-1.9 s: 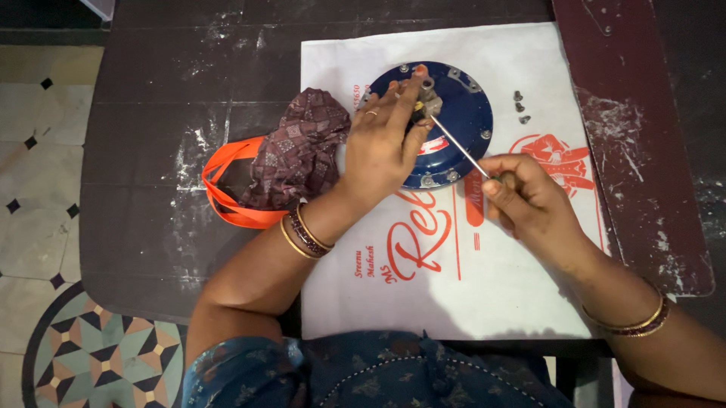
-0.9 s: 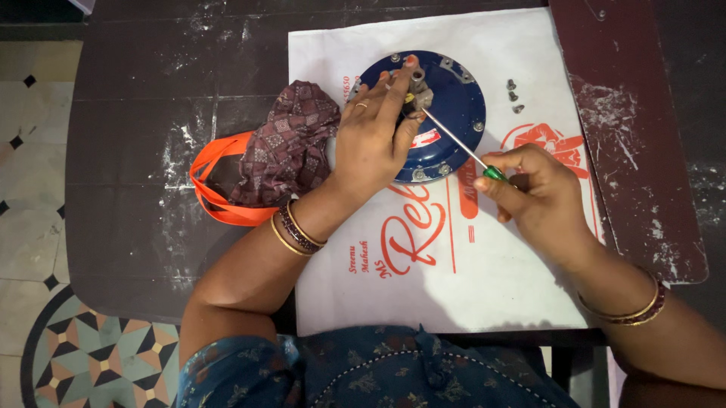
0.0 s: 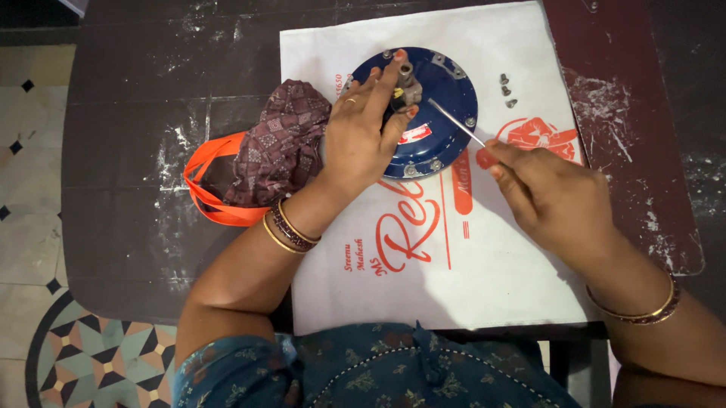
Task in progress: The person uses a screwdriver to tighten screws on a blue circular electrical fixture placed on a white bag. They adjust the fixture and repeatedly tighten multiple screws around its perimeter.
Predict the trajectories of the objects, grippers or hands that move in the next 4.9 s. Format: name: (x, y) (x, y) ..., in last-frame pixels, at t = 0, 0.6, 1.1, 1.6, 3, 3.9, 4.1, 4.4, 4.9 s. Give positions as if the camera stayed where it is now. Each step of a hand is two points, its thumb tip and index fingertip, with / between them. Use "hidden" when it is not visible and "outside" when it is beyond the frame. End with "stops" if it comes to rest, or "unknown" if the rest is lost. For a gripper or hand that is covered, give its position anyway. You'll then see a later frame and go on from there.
green-handled screwdriver: (485, 147) (475, 149) (474, 149) (474, 150) (486, 158) (467, 154) (466, 154) (471, 162) (487, 153)
right hand: (493, 169)/(493, 147) (484, 172)/(480, 147) (481, 172)/(478, 147) (480, 173)/(478, 146) (497, 150)/(476, 144) (473, 174)/(471, 151) (467, 172)/(467, 148) (484, 163)/(468, 156) (500, 163)/(491, 146)

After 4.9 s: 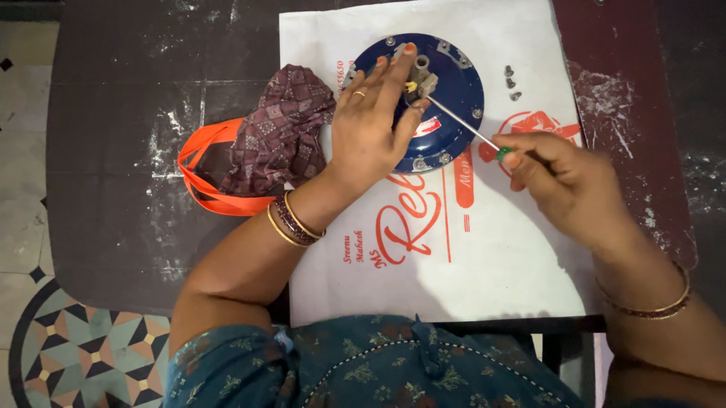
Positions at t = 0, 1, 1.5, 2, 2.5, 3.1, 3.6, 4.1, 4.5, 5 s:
green-handled screwdriver: (495, 147) (488, 134) (473, 135) (471, 132) (469, 132) (467, 133) (464, 136) (466, 136) (476, 150) (487, 139)
left hand: (419, 104)/(405, 48) (418, 102)/(397, 55) (418, 104)/(411, 63) (416, 105)/(409, 63) (418, 105)/(407, 66) (429, 122)/(399, 63) (413, 105)/(399, 62) stops
right hand: (507, 158)/(498, 140) (497, 160)/(495, 131) (480, 159)/(477, 131) (475, 159)/(474, 129) (475, 163)/(474, 128) (472, 161)/(471, 131) (468, 163)/(469, 133) (469, 164)/(470, 133) (493, 152)/(468, 140) (482, 166)/(491, 133)

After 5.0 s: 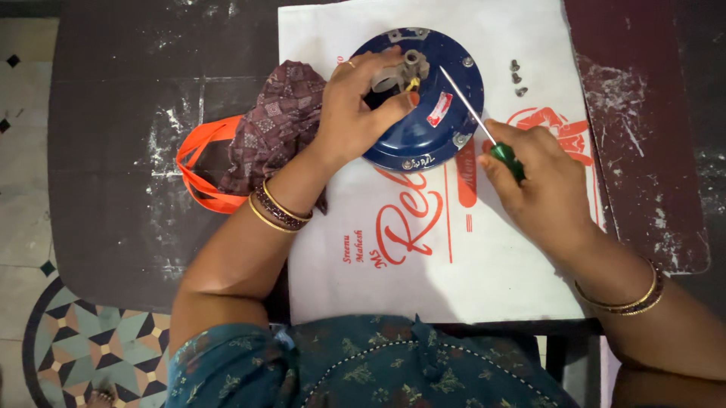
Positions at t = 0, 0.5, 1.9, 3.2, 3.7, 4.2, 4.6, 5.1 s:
green-handled screwdriver: (485, 131) (474, 133) (480, 132) (477, 131) (480, 136) (511, 112) (494, 121) (480, 131)
left hand: (413, 101)/(399, 56) (414, 100)/(401, 59) (418, 102)/(404, 59) (421, 103)/(403, 62) (421, 101)/(405, 62) (449, 118)/(398, 42) (445, 113)/(415, 36) (438, 119)/(417, 51)
right hand: (480, 159)/(490, 125) (475, 159)/(481, 127) (489, 156)/(488, 127) (483, 153)/(483, 124) (485, 151)/(474, 126) (516, 137)/(520, 111) (504, 150)/(504, 119) (492, 157)/(489, 132)

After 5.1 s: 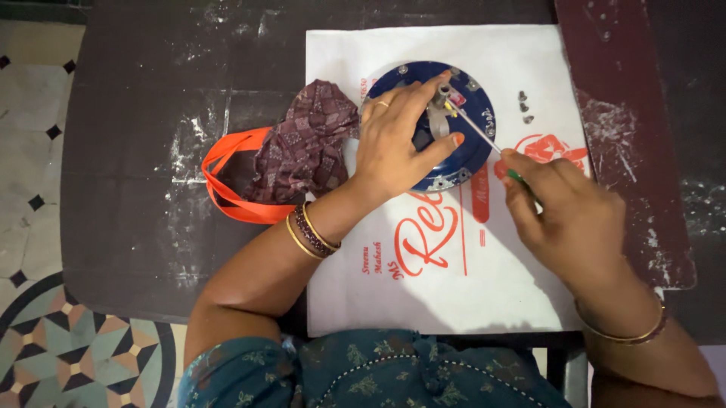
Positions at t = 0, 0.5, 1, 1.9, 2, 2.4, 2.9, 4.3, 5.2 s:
green-handled screwdriver: (500, 154) (496, 163) (494, 153) (497, 165) (507, 164) (522, 170) (567, 192) outside outside
round blue fan motor housing: (430, 125) (432, 127) (431, 129) (427, 130) (429, 130) (431, 129) (446, 152) (435, 165) (435, 165)
maroon fan blade with white stains: (624, 130) (624, 130) (624, 130) (624, 130) (624, 130) (624, 130) (624, 130) (605, 161) (617, 173)
left hand: (459, 141)/(444, 76) (457, 147)/(445, 78) (458, 147)/(446, 85) (459, 146)/(448, 88) (464, 146)/(451, 88) (471, 155)/(460, 99) (485, 182)/(482, 129) (604, 336)/(624, 291) (596, 265)/(634, 255)
right hand: (510, 179)/(509, 156) (502, 177)/(498, 154) (500, 179)/(503, 151) (515, 171)/(502, 154) (519, 177)/(506, 151) (525, 196)/(536, 170) (582, 214)/(580, 196) (692, 289)/(711, 303) (721, 318)/outside

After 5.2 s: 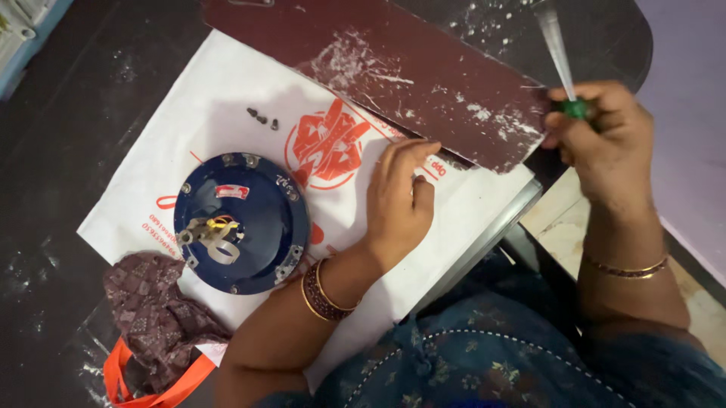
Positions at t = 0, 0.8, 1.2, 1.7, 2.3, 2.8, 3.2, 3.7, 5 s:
green-handled screwdriver: (568, 91) (529, 96) (533, 92) (475, 90) (474, 106) (446, 126) (301, 183) (232, 235) (317, 193)
round blue fan motor housing: (242, 223) (242, 223) (242, 223) (242, 223) (242, 223) (242, 223) (217, 223) (181, 257) (232, 222)
maroon fan blade with white stains: (374, 70) (372, 67) (366, 59) (358, 49) (348, 54) (333, 61) (287, 105) stops
left hand: (420, 180)/(433, 148) (408, 176)/(382, 137) (397, 160)/(369, 126) (428, 172)/(389, 133) (424, 172)/(427, 157) (412, 219)/(398, 181) (201, 280)/(175, 271) (193, 292)/(126, 294) (300, 273)/(265, 245)
right hand: (549, 118)/(561, 111) (491, 111)/(523, 126) (493, 110)/(517, 125) (442, 120)/(472, 119) (445, 143)/(480, 136) (425, 153)/(454, 155) (299, 209)/(315, 188) (265, 237)/(240, 232) (327, 162)/(325, 126)

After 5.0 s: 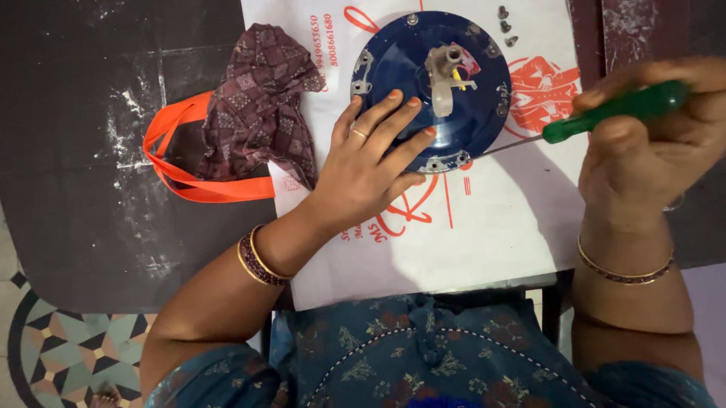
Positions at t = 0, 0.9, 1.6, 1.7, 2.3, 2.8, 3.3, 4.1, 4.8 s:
green-handled screwdriver: (561, 131) (527, 140) (646, 71) (641, 70) (563, 131) (561, 132) (478, 146) (474, 122) (479, 131)
round blue fan motor housing: (431, 92) (431, 92) (430, 91) (428, 90) (433, 90) (424, 89) stops
left hand: (420, 186)/(431, 136) (422, 186)/(429, 138) (362, 154)/(391, 113) (347, 136)/(381, 94) (418, 185)/(390, 84) (410, 183)/(386, 83) (417, 177)/(386, 81) (417, 173)/(383, 79) (417, 174)/(389, 82)
right hand: (631, 113)/(663, 83) (548, 140)/(587, 91) outside outside/(721, 58) (590, 131)/(624, 99) (599, 141)/(618, 105) (521, 152)/(539, 113) (498, 117)/(532, 81) (501, 123)/(543, 88)

